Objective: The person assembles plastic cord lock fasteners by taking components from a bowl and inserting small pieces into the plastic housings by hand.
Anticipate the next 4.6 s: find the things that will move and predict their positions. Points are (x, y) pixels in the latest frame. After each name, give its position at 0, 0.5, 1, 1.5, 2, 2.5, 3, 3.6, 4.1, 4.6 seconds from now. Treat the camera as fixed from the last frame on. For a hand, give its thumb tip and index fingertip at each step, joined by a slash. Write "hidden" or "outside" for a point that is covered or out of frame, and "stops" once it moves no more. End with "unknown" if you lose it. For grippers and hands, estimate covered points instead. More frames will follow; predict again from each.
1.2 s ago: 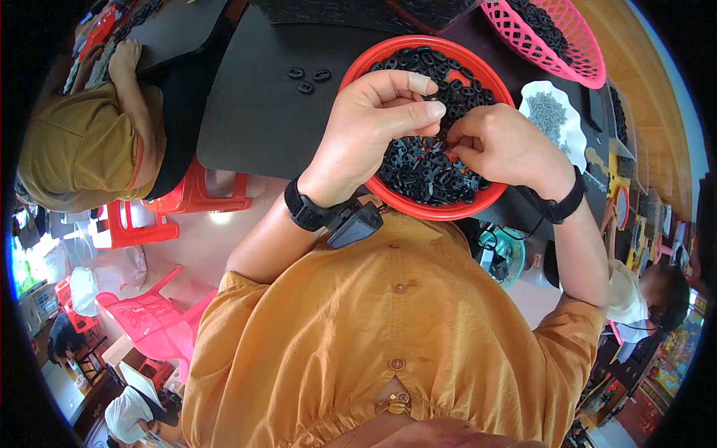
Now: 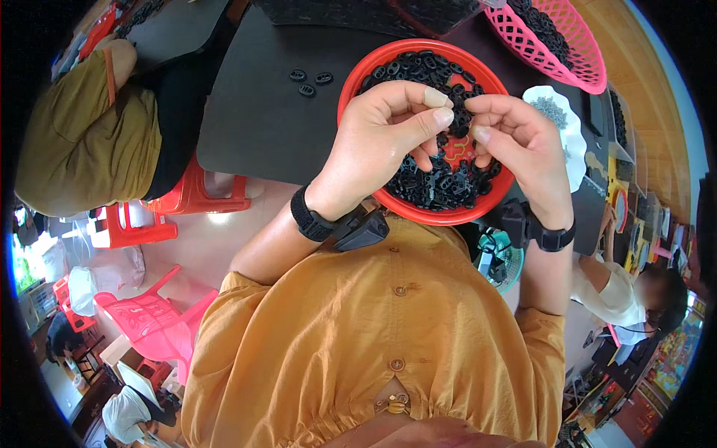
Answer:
small black plastic cord lock insert: (466, 123) (462, 132) (458, 130) (453, 122) (456, 113) (506, 123) (508, 128) (485, 129) (480, 128) (460, 123)
left hand: (445, 113)/(448, 105) (450, 124)/(453, 107) (442, 125)/(446, 114) (438, 120)/(441, 118) (439, 106)/(442, 92) (418, 167)/(424, 160) (436, 106)/(442, 94) (442, 124)/(444, 107) (442, 120)/(456, 109) (447, 129)/(457, 120)
right hand: (482, 129)/(473, 116) (483, 119)/(467, 108) (475, 120)/(462, 111) (466, 120)/(455, 111) (475, 114)/(468, 101) (521, 127)/(514, 114) (518, 132)/(512, 113) (489, 136)/(483, 114) (486, 133)/(479, 111) (472, 128)/(464, 107)

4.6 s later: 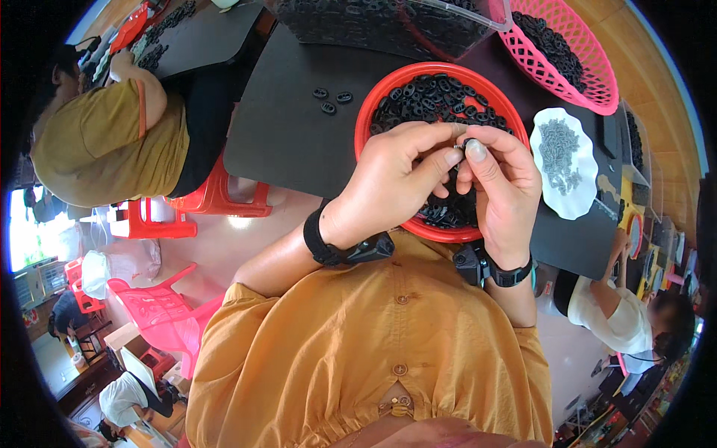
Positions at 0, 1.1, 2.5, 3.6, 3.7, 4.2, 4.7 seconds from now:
small black plastic cord lock insert: (467, 144) (469, 142) (458, 156) hidden hidden hidden hidden
black oval plastic cord lock housing: (457, 151) (459, 156) (460, 172) (454, 159) (455, 157) (460, 159) (461, 167)
left hand: (455, 150)/(466, 142) (449, 145)/(456, 132) (453, 171)/(449, 152) (446, 155)/(432, 144) (445, 152)/(432, 141) (448, 154)/(435, 144) (453, 159)/(439, 149)
right hand: (478, 149)/(472, 129) (476, 152)/(476, 133) (471, 158)/(463, 143) (454, 174)/(457, 142) (454, 174)/(459, 141) (460, 173)/(468, 144) (464, 175)/(469, 155)

